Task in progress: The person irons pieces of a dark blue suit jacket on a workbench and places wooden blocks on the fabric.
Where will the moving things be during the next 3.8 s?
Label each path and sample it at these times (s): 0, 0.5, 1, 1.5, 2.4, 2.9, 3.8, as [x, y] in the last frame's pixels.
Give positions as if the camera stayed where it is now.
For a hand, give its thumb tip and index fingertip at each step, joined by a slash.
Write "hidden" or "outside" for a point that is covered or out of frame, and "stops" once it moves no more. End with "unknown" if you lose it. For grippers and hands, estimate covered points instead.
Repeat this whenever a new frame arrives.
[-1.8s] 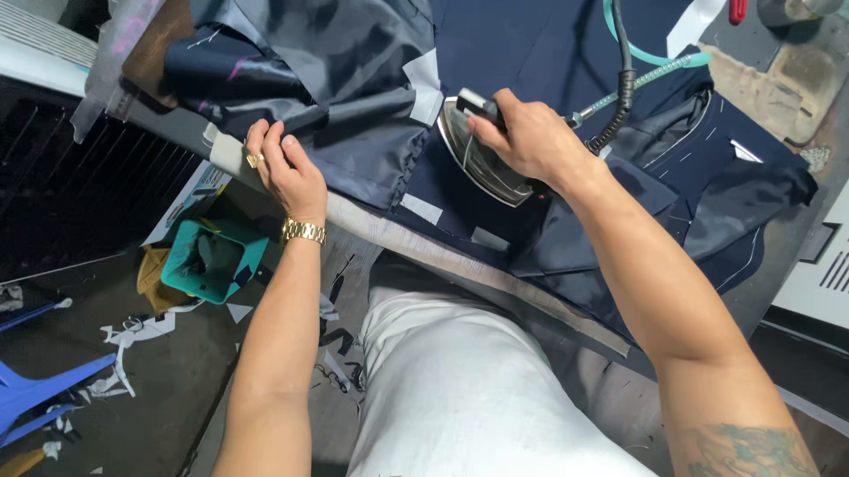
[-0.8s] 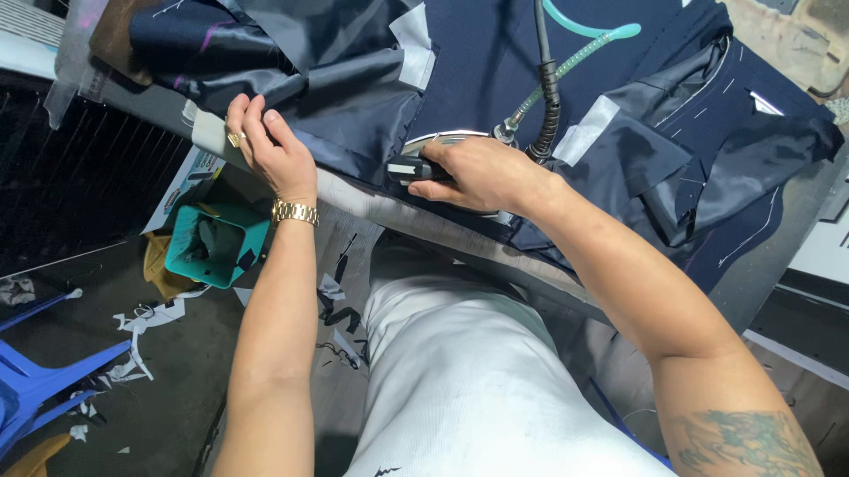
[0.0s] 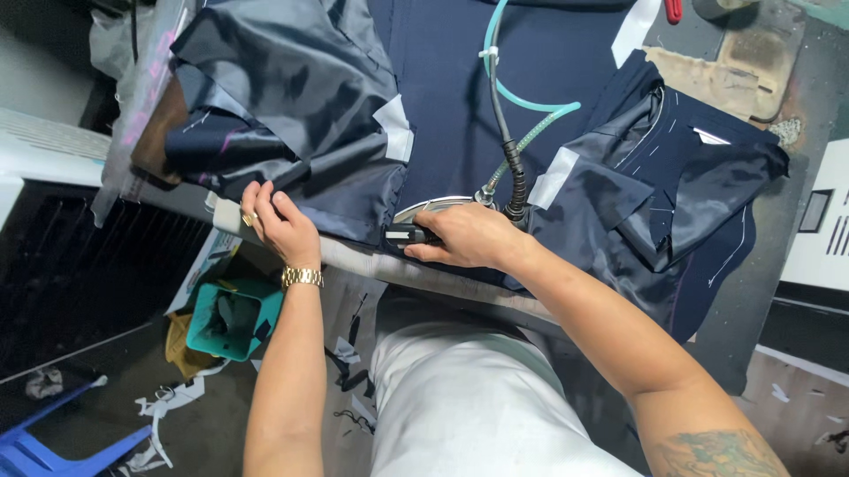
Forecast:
steam iron with black handle: [444, 228] [448, 231] [454, 229] [463, 222] [463, 217] [459, 220] [480, 204]
left hand: [276, 194]/[270, 183] [273, 193]/[268, 183] [258, 190]/[247, 181] [124, 212]/[170, 194] outside/[20, 72] [264, 154]/[266, 141] [351, 125]/[363, 120]
right hand: [411, 252]/[427, 234] [419, 256]/[438, 238] [413, 259]/[427, 225] [408, 220]/[417, 195] [412, 203]/[428, 186] [406, 234]/[438, 218] [598, 186]/[607, 178]

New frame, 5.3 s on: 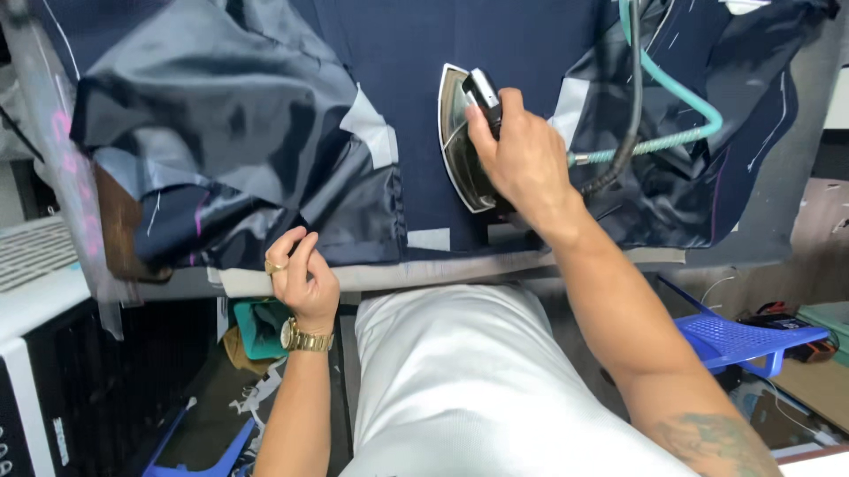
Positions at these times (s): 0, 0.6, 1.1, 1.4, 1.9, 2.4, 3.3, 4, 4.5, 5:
steam iron with black handle: [480, 143] [472, 209] [476, 204] [482, 163] [478, 118] [470, 92] [470, 103] [471, 120] [475, 115] [471, 125]
dark brown rectangular wooden block: [119, 225] [119, 225] [119, 225] [122, 218] [127, 268] [472, 215] [471, 213] [460, 224] stops
left hand: [304, 242]/[316, 233] [286, 288]/[292, 277] [156, 258]/[114, 223] [169, 247]/[104, 214] [190, 313]/[140, 290] [449, 239]/[474, 211] [447, 234]/[467, 192] [411, 256]/[416, 235] [363, 254]/[371, 241] [348, 245]/[352, 232]
right hand: [466, 117]/[498, 109] [457, 254]/[479, 228] [448, 227]/[481, 209] [476, 126]/[504, 138] [475, 57]/[495, 84] [460, 17]/[488, 12] [456, 36]/[485, 65] [475, 60]/[497, 81] [481, 45]/[500, 79] [447, 75]/[478, 91]

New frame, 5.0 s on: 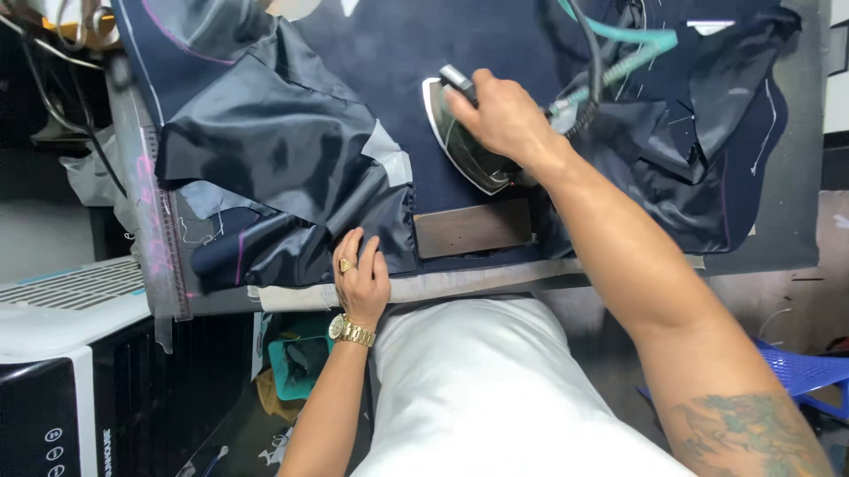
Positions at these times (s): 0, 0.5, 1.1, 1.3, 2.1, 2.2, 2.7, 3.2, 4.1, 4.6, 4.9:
steam iron with black handle: [475, 138] [482, 170] [478, 127] [476, 114] [485, 138] [485, 141] [477, 146] [479, 145] [483, 121] [483, 96] [482, 90]
dark brown rectangular wooden block: [474, 228] [474, 228] [474, 228] [474, 228] [474, 228] [474, 228] [474, 228] [474, 228] [474, 228] [478, 222] [471, 206]
left hand: [372, 250]/[375, 239] [376, 250]/[375, 239] [371, 249]/[374, 239] [371, 248]/[374, 238] [372, 249]/[377, 241] [373, 249]/[377, 242] [377, 252]/[383, 243] [373, 252]/[379, 244] [410, 250]/[416, 243] [477, 236]/[498, 204] [480, 198]/[502, 187]
right hand: [450, 95]/[478, 108] [452, 193]/[475, 175] [447, 109]/[481, 98] [445, 87]/[481, 77] [471, 82]/[483, 75] [473, 82]/[483, 83] [476, 92]/[482, 101] [472, 86]/[486, 92] [480, 58]/[497, 71] [476, 30]/[491, 44] [473, 20]/[491, 38]

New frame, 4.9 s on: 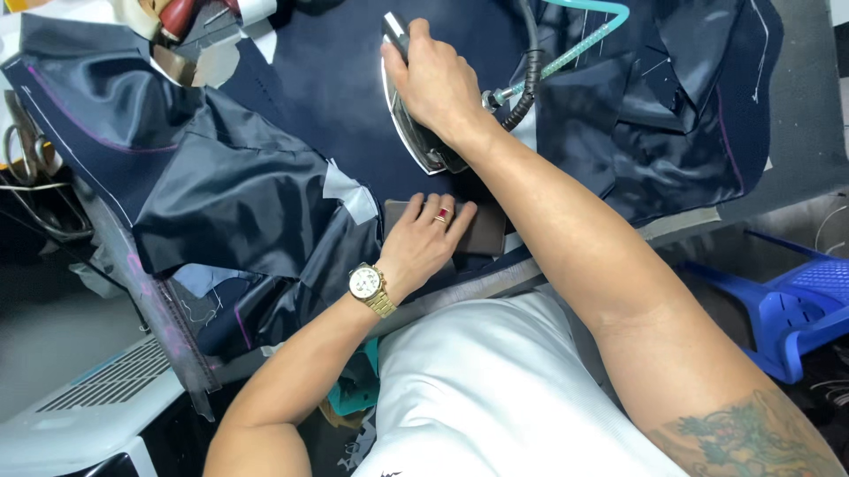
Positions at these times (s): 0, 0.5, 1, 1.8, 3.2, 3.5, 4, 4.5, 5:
steam iron with black handle: [422, 109] [410, 80] [413, 91] [415, 96] [413, 100] [428, 42] [421, 63] [389, 101] [409, 111]
left hand: [450, 220]/[470, 202] [456, 230]/[484, 224] [444, 238]/[470, 220] [355, 306]/[354, 294] stops
right hand: [387, 43]/[415, 51] [375, 13]/[402, 30] [376, 29]/[406, 31] [378, 34]/[409, 24] [388, 111]/[408, 77] [396, 35]/[426, 3] [388, 55]/[413, 31] [348, 62]/[381, 59] [379, 46]/[405, 37]

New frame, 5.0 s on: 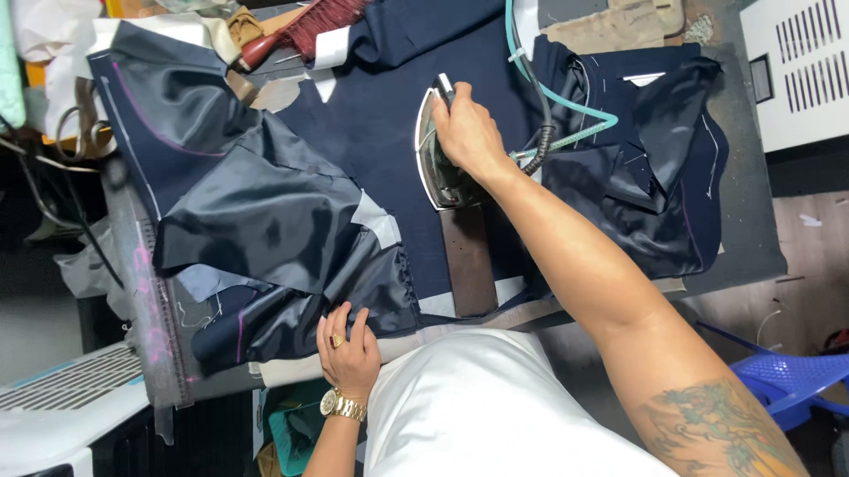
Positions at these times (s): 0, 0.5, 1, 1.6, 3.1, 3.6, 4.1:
right hand: [438, 97]/[454, 96] [435, 97]/[452, 103] [438, 85]/[455, 100] [439, 93]/[453, 110] [428, 88]/[443, 93] [430, 77]/[446, 84] [436, 85]/[452, 93]

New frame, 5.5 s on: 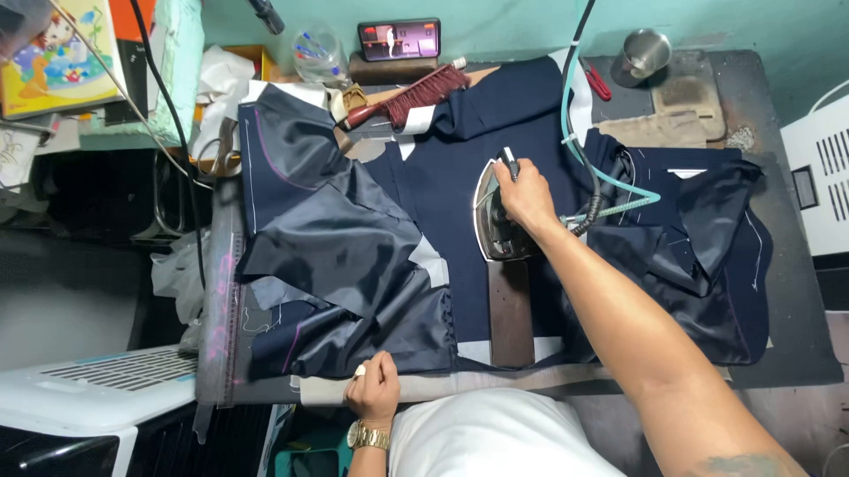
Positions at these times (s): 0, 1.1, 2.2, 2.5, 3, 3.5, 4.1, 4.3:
left hand: [379, 356]/[383, 358] [381, 356]/[385, 358] [379, 355]/[384, 358] [379, 355]/[384, 357] [381, 355]/[384, 357] [380, 355]/[385, 358] [506, 352]/[504, 340] [527, 355]/[521, 327]

